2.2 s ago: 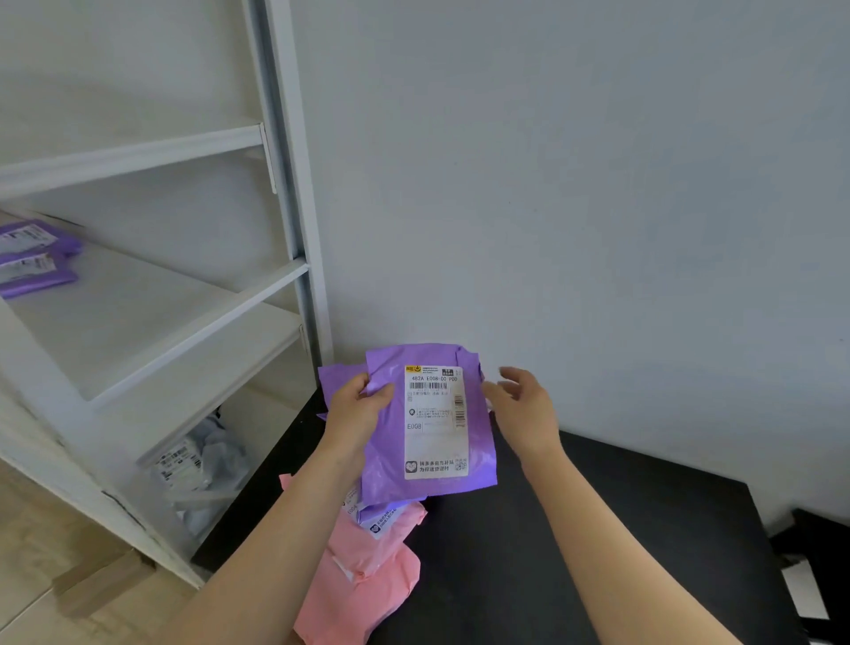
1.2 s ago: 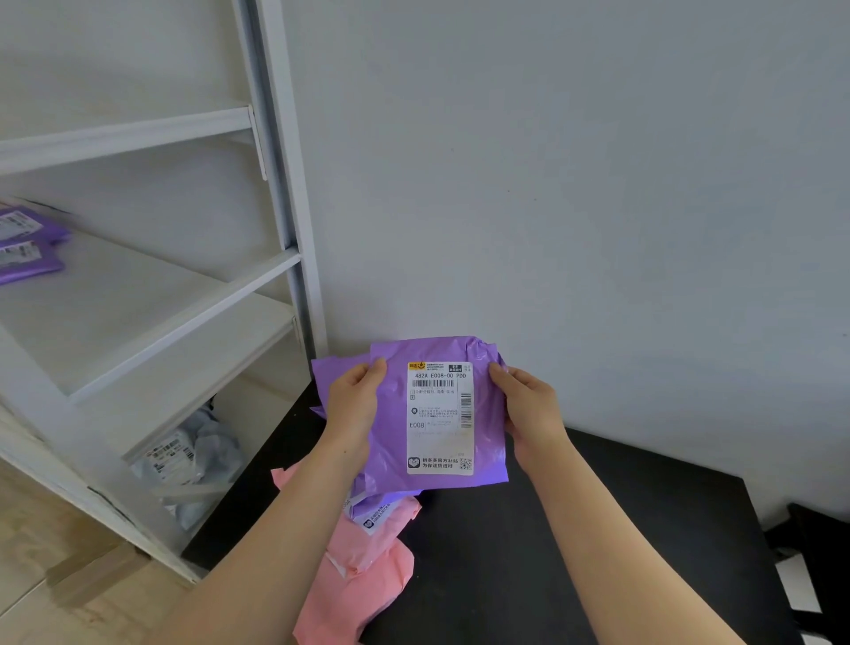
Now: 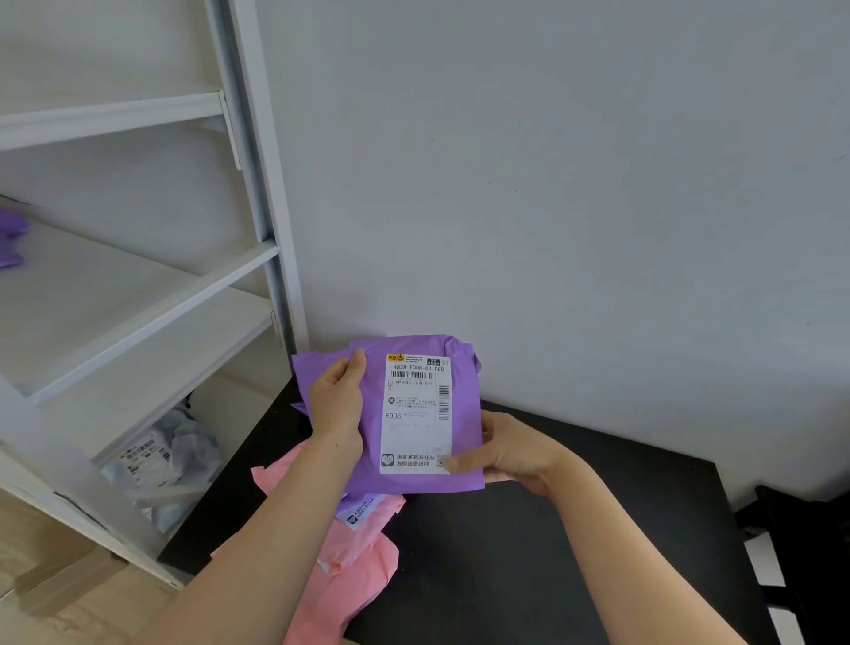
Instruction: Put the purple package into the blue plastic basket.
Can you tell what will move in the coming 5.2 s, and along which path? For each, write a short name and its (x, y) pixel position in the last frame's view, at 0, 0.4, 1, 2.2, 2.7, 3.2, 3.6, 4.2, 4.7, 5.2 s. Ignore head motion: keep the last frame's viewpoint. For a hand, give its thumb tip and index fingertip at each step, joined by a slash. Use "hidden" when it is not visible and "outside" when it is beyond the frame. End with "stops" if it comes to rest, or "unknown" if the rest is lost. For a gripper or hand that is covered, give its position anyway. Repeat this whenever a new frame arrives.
purple mailer with yellow-marked label: (413, 414) (427, 416) (460, 424) outside hidden hidden hidden hidden hidden outside
left hand: (364, 351)/(373, 358) (370, 357)/(373, 362) (404, 359)/(413, 377) outside outside unknown
right hand: (444, 472)/(437, 436) (467, 480)/(456, 451) (485, 460)/(480, 438) outside unknown

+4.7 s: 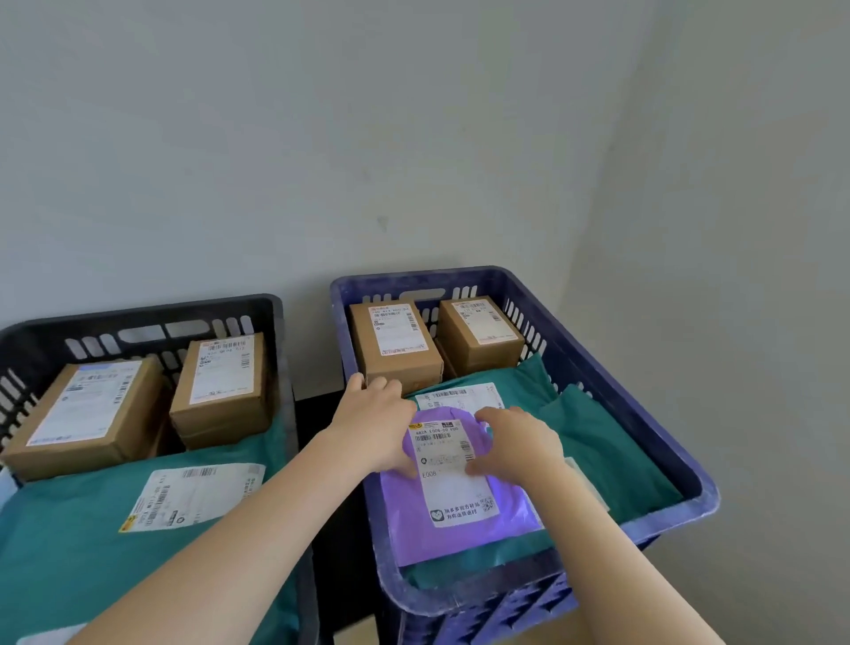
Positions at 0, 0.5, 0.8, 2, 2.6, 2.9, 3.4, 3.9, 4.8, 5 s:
purple mailer with yellow-marked label: (454, 481) (451, 497) (449, 498) (450, 500) (450, 493) (450, 493) (450, 493) hidden hidden hidden
left hand: (426, 468)/(412, 417) (403, 473)/(408, 444) (400, 476)/(408, 434) (410, 487)/(408, 445) (406, 384)/(406, 363) (329, 395)/(328, 376) outside outside outside outside
right hand: (465, 463)/(473, 415) (464, 530)/(443, 431) (463, 533)/(442, 432) (462, 527)/(443, 432) (450, 397)/(427, 374) (393, 388)/(364, 377) (100, 482)/(62, 480) outside outside outside

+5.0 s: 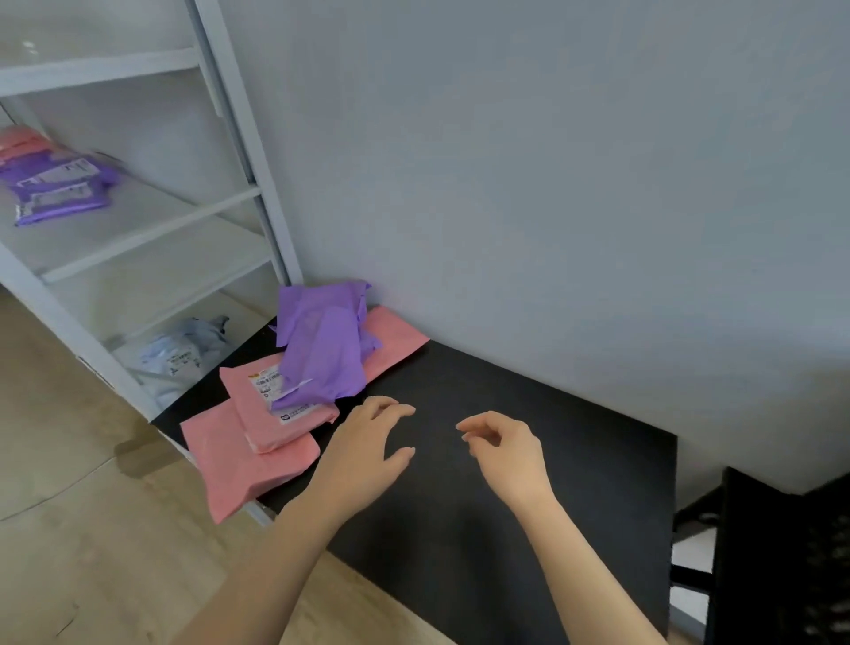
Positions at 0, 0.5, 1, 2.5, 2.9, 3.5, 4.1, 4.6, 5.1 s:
purple mailer with white barcode label: (321, 356) (321, 356) (334, 360) (451, 349) (461, 379) (472, 389) (449, 354) (454, 350) (523, 350)
left hand: (416, 442)/(418, 400) (334, 380)/(336, 347) (314, 364)/(303, 332) (437, 332)/(442, 328) (441, 332)/(444, 337) (456, 338)/(458, 347) (425, 314)/(427, 331) (425, 317)/(427, 328) (430, 330)/(408, 340)
right hand: (476, 433)/(456, 424) (421, 400)/(402, 393) (358, 390)/(369, 372) (483, 311)/(470, 311) (503, 344)/(510, 342) (530, 346)/(521, 350) (502, 356)/(499, 369) (526, 350)/(521, 367) (536, 368)/(537, 362)

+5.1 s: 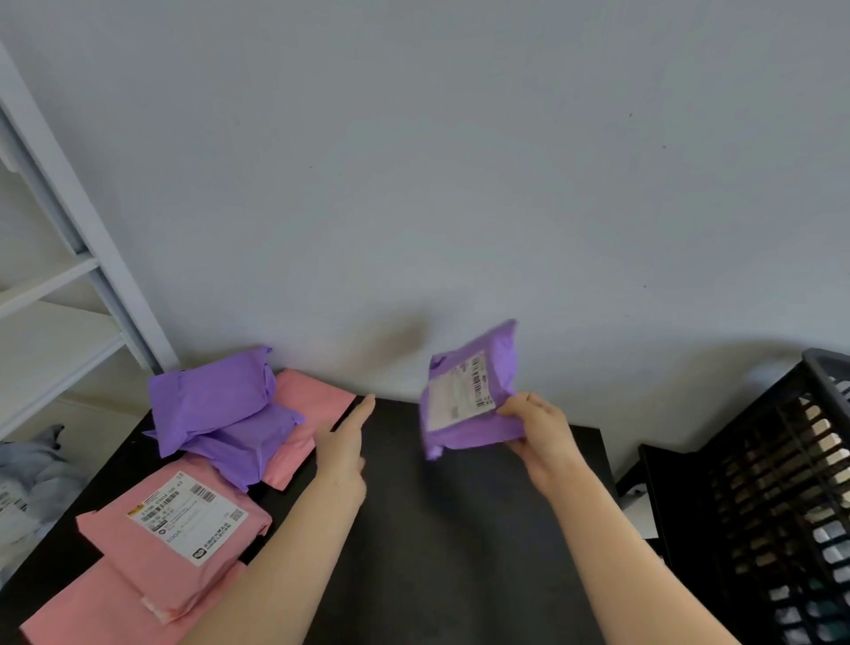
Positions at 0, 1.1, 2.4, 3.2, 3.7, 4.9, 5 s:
purple mailer with white barcode label: (470, 391) (467, 450) (460, 446) (461, 431) (533, 423) outside outside
left hand: (374, 396)/(344, 410) (444, 438)/(438, 421) (441, 435)/(434, 418) (442, 418)/(431, 406) (513, 405)/(498, 391) unknown
right hand: (496, 412)/(498, 407) (504, 398)/(506, 395) (492, 393)/(487, 385) (496, 425)/(497, 417) (571, 429)/(576, 425) outside outside

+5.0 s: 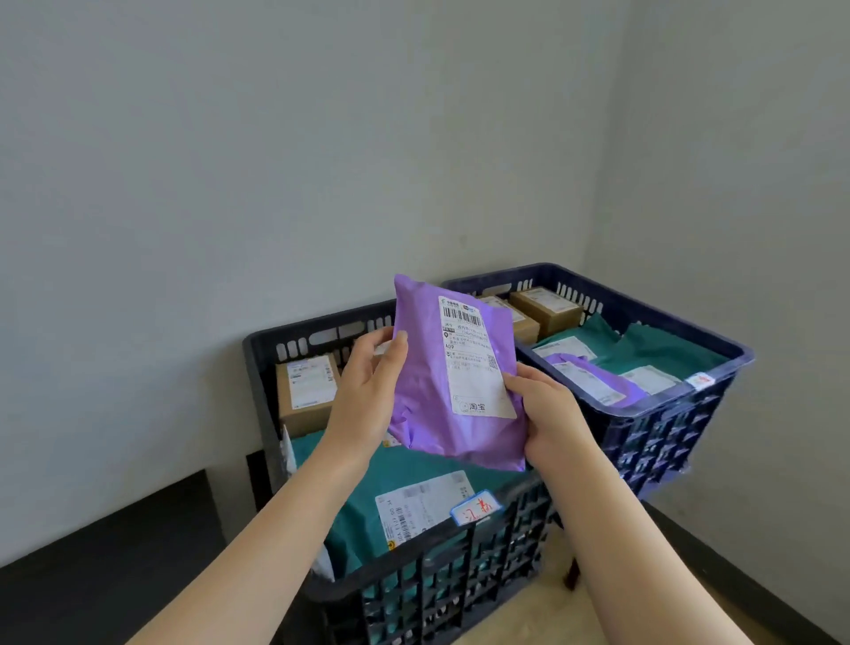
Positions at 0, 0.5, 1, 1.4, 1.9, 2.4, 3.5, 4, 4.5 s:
purple mailer with white barcode label: (460, 376) (594, 298) (652, 312) (661, 325) (659, 334) (650, 347) (654, 348) (668, 339) (668, 339)
left hand: (402, 330)/(405, 325) (539, 267)/(532, 260) (598, 323)/(591, 296) (622, 360)/(602, 329) (609, 387)/(572, 347) (608, 398)/(574, 352) (607, 395)/(570, 355) (578, 327)/(567, 315) (527, 337)/(512, 325)
right hand: (496, 380)/(492, 363) (607, 321)/(601, 308) (666, 322)/(648, 313) (641, 319)/(619, 294) (655, 375)/(600, 336) (645, 387)/(593, 342) (645, 389)/(595, 343) (586, 332)/(565, 318) (540, 329)/(518, 326)

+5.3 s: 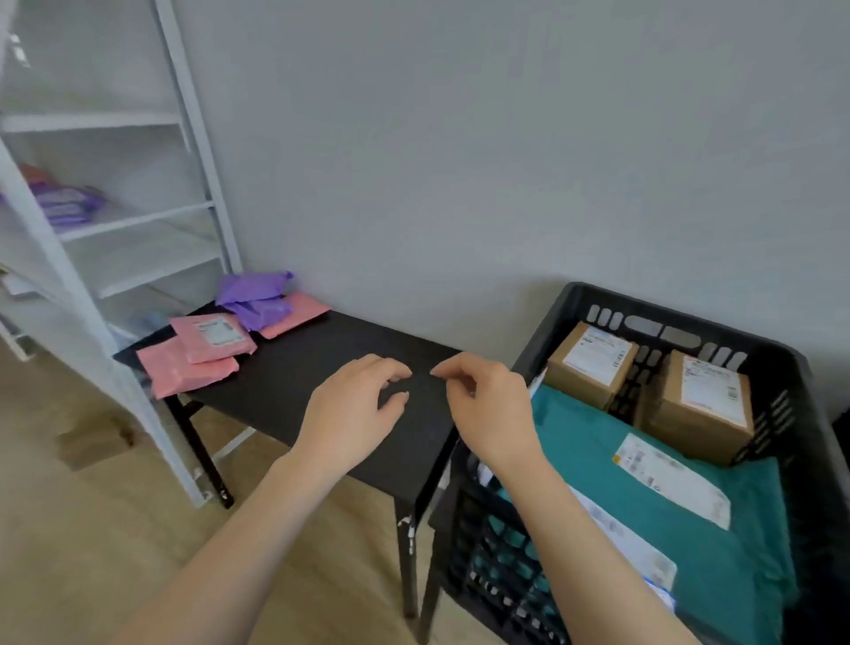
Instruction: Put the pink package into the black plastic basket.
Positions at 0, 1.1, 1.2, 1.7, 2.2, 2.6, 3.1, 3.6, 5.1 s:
flat pink mailer: (297, 313) (297, 313) (297, 313) (297, 313) (297, 313) (297, 314) (326, 313) (355, 307) (367, 295)
left hand: (404, 388)/(412, 367) (265, 373)/(264, 341) (257, 367)/(259, 340) (252, 315)/(261, 304) (257, 323)/(270, 307) (250, 336)/(269, 314) (285, 312)/(301, 292) (326, 286)/(329, 290) (327, 284)/(331, 286)
right hand: (459, 378)/(431, 368) (304, 360)/(292, 351) (296, 359)/(285, 350) (285, 327)/(282, 321) (281, 322)/(277, 322) (283, 329)/(279, 325) (330, 308)/(323, 310) (376, 292)/(373, 293) (380, 302)/(378, 304)

